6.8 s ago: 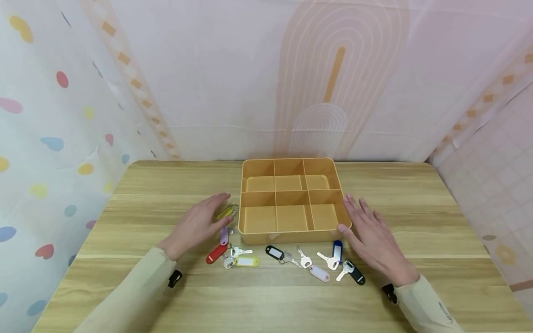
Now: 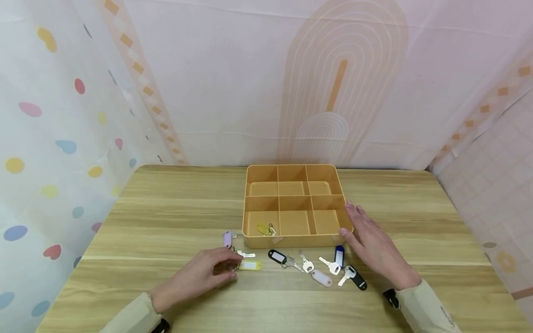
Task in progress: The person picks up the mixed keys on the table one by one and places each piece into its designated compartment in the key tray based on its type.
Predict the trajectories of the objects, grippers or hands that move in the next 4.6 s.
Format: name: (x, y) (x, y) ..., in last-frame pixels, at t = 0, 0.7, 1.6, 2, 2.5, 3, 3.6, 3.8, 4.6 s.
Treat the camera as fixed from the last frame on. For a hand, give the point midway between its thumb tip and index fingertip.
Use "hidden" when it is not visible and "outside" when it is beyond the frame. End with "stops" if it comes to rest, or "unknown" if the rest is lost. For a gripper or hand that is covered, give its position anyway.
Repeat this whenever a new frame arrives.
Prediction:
key with yellow tag: (247, 265) (246, 266) (248, 267) (249, 266) (248, 265) (250, 262) (255, 250) (256, 246) (261, 228)
left hand: (229, 266) (227, 267) (227, 266) (230, 264) (231, 261) (235, 255) (239, 244) (240, 240) (245, 223)

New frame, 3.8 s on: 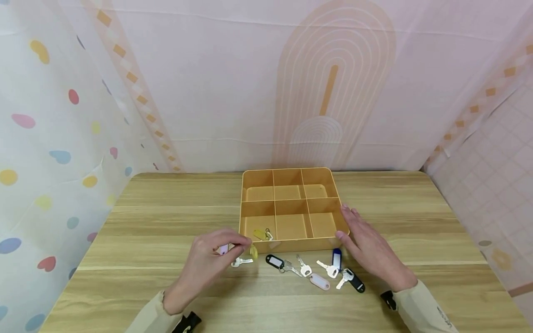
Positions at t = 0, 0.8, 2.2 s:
key with yellow tag: (253, 251) (257, 233) (255, 227)
left hand: (237, 245) (241, 228) (242, 217)

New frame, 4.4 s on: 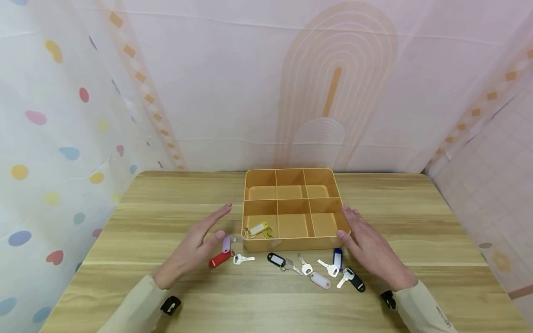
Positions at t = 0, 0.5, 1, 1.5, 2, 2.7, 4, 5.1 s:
key with purple tag: (227, 243) (227, 243) (227, 243) (227, 243) (226, 244) (226, 247) (223, 235) (246, 229)

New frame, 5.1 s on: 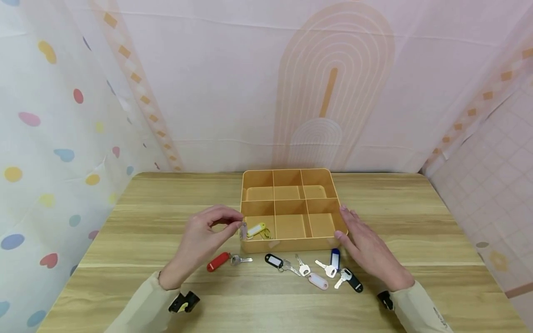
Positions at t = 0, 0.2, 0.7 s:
key with purple tag: (243, 230) (253, 228) (274, 225)
left hand: (231, 221) (239, 220) (260, 216)

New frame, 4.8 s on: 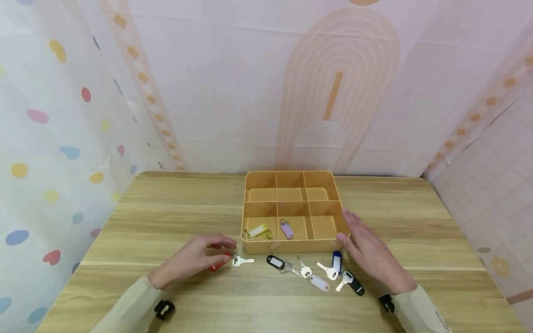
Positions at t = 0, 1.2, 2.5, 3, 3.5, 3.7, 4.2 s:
key with red tag: (231, 262) (229, 261) (229, 259) (238, 256) (250, 250) (258, 246) (272, 239)
left hand: (222, 250) (220, 254) (216, 251) (223, 248) (238, 242) (245, 237) (258, 229)

